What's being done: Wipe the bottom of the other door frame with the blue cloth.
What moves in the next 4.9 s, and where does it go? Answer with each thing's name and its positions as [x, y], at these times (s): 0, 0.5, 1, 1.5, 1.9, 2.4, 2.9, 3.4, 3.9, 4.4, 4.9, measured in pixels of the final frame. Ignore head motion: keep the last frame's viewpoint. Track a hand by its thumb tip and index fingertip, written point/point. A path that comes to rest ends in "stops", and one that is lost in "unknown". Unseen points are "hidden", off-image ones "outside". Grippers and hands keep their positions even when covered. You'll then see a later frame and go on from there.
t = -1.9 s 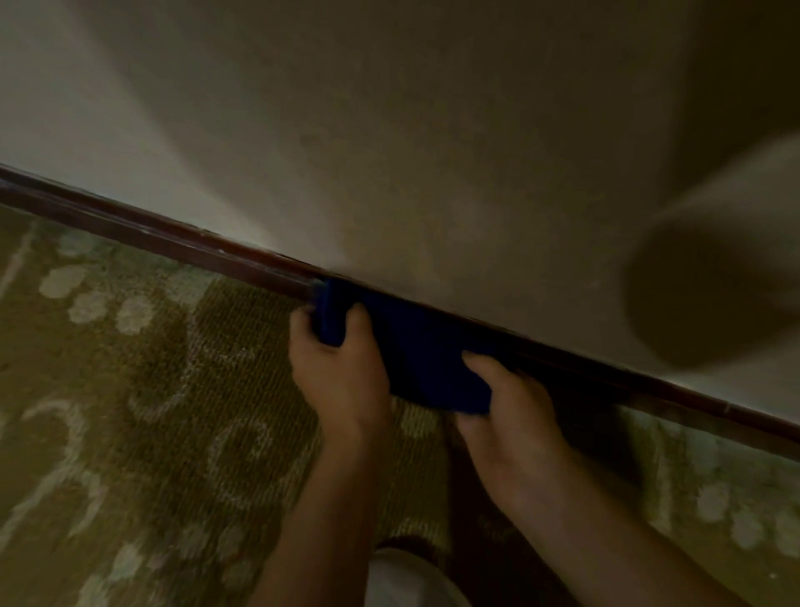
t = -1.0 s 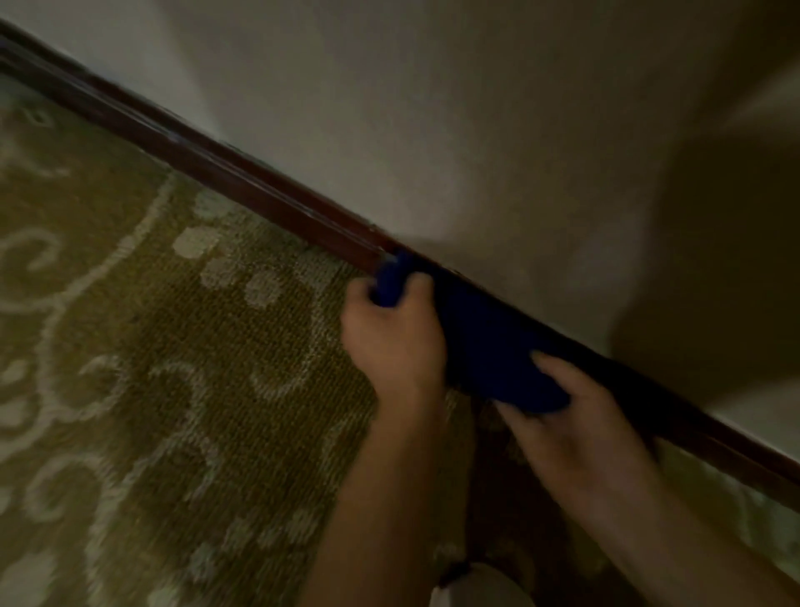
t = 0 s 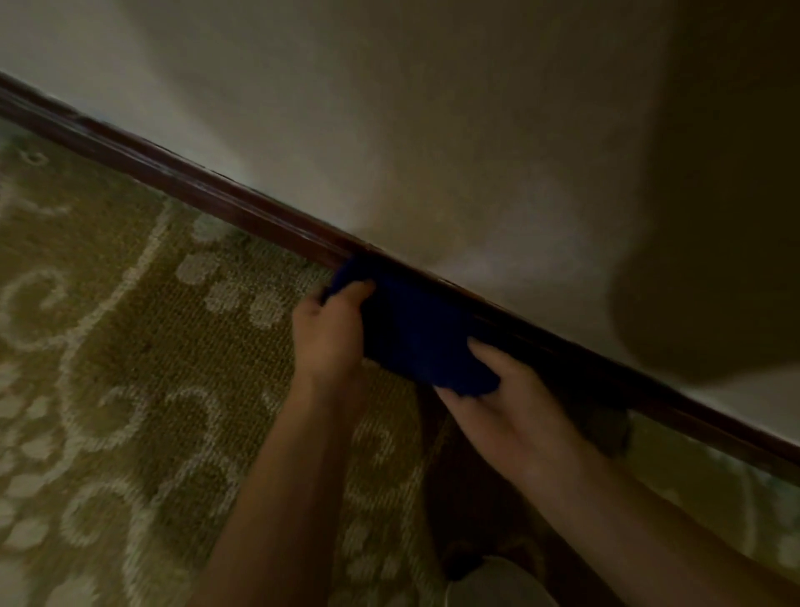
folded blue cloth: [415, 328] [382, 305] [353, 410] [315, 304] [354, 297] [346, 281] [270, 262] [184, 194] [257, 242] [264, 236] [170, 191]
left hand: [366, 282]/[362, 276] [323, 265]/[315, 259] [294, 399]/[293, 378] [256, 236]/[250, 228] [312, 234]/[296, 230] [292, 225]/[274, 219] [215, 235]/[216, 251] [127, 146]/[114, 149] [211, 195]/[199, 200] [207, 188]/[195, 196] [114, 145]/[119, 151]
right hand: [461, 337]/[446, 332] [421, 313]/[407, 301] [405, 369]/[393, 350] [361, 325]/[384, 319] [395, 326]/[401, 317] [419, 295]/[421, 302] [318, 250]/[346, 260] [234, 218]/[228, 211] [291, 253]/[305, 257] [321, 252]/[317, 255] [216, 208]/[216, 201]

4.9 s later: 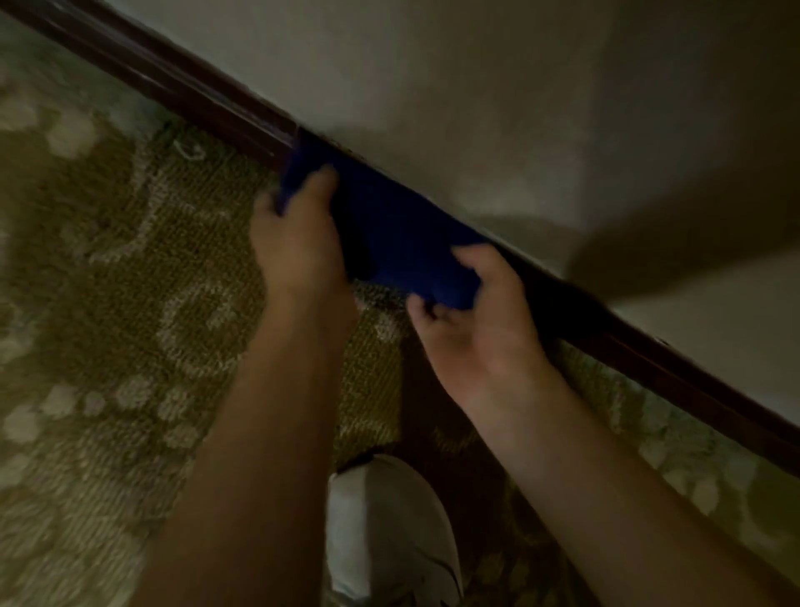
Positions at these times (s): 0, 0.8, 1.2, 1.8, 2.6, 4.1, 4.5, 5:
folded blue cloth: [385, 225] [429, 278] [417, 273] [395, 260] [298, 264] [304, 205] [282, 185] [279, 175]
left hand: [333, 169]/[321, 170] [387, 234]/[377, 223] [374, 244]/[371, 227] [369, 215]/[358, 217] [235, 215]/[251, 200] [252, 115]/[237, 118] [221, 103]/[208, 103] [225, 100]/[209, 93]
right hand: [443, 252]/[438, 242] [473, 279]/[468, 269] [464, 265]/[474, 266] [431, 251]/[428, 252] [400, 255]/[394, 249] [351, 232]/[356, 216] [324, 218]/[333, 209] [334, 202]/[348, 187]

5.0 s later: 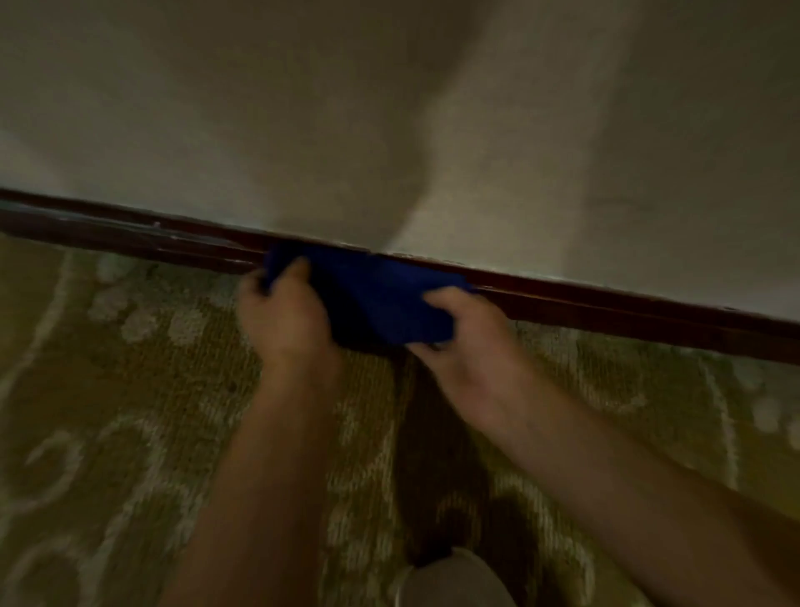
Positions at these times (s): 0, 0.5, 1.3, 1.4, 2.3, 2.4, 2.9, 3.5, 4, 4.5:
folded blue cloth: [365, 295] [463, 325] [485, 324] [436, 315] [307, 304] [251, 286] [338, 313] [43, 427] [116, 382] [163, 311]
left hand: [309, 256]/[295, 256] [398, 298]/[383, 288] [435, 310]/[416, 302] [382, 294]/[364, 291] [244, 271]/[234, 273] [186, 258]/[182, 258] [287, 291]/[289, 282] outside [47, 359]/[43, 332] [105, 302]/[127, 290]
right hand: [420, 299]/[418, 283] [513, 318]/[505, 293] [539, 297]/[528, 286] [484, 295]/[477, 281] [343, 300]/[337, 271] [284, 285]/[276, 268] [373, 310]/[402, 305] [134, 366]/[116, 323] [146, 372]/[171, 338] [162, 307]/[217, 283]

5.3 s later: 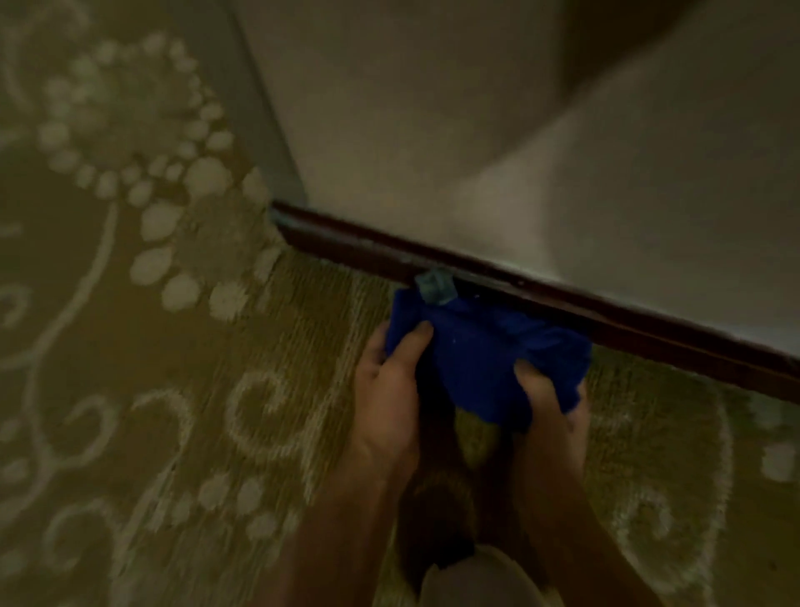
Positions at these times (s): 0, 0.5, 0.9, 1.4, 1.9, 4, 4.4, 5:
folded blue cloth: [485, 353] [532, 362] [500, 339] [461, 334] [413, 314] [522, 359] [582, 364] [675, 371]
left hand: [429, 329]/[431, 311] [472, 330]/[464, 313] [448, 334]/[456, 324] [419, 343]/[421, 330] [344, 294]/[338, 283] unknown
right hand: [512, 360]/[544, 332] [602, 355]/[602, 334] [545, 297]/[575, 289] [506, 291]/[530, 277] [468, 300]/[488, 299] [565, 375]/[549, 350] unknown

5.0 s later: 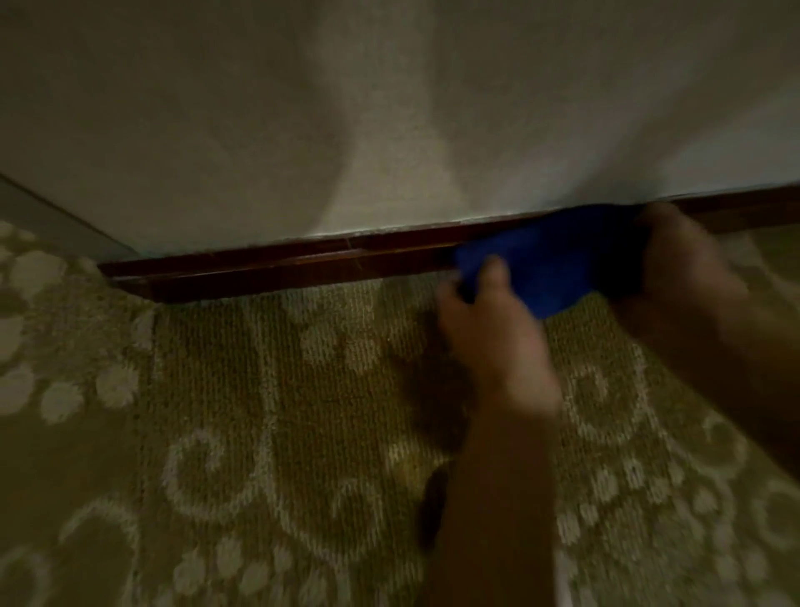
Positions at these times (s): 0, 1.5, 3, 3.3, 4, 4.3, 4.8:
folded blue cloth: [556, 257] [238, 307] [318, 276] [578, 260] [222, 319] [191, 305] [129, 347]
left hand: [497, 267]/[477, 258] [142, 279]/[144, 284] unknown
right hand: [621, 212]/[595, 204] [287, 308]/[303, 298] [366, 254]/[361, 248] [617, 212]/[601, 212] [278, 285]/[288, 271] [240, 276]/[260, 263] [190, 309]/[167, 289]

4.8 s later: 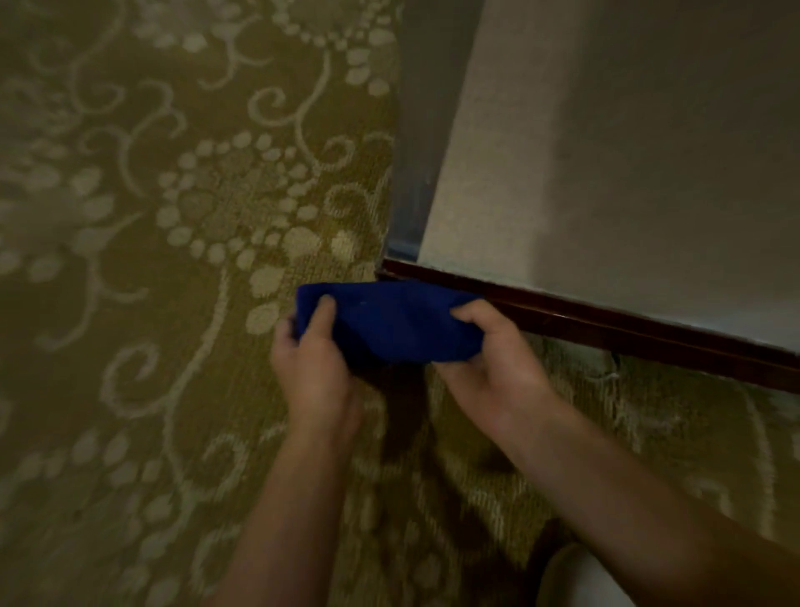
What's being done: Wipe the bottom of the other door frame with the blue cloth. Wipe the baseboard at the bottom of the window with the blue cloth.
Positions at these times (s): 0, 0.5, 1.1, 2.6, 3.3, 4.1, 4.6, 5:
folded blue cloth: [390, 322] [277, 360] [226, 335] [94, 71] [177, 19] [366, 227] [363, 237] [373, 210]
left hand: [335, 300]/[329, 293] [203, 335]/[210, 328] [176, 322]/[192, 314] [70, 16]/[117, 44] outside/[226, 20] [378, 198]/[393, 217] [376, 204]/[390, 218] unknown
right hand: [443, 311]/[423, 291] [339, 328]/[317, 306] [248, 315]/[267, 306] [76, 37]/[171, 100] outside/[228, 33] [353, 239]/[363, 267] [354, 258]/[375, 278] [373, 226]/[387, 244]

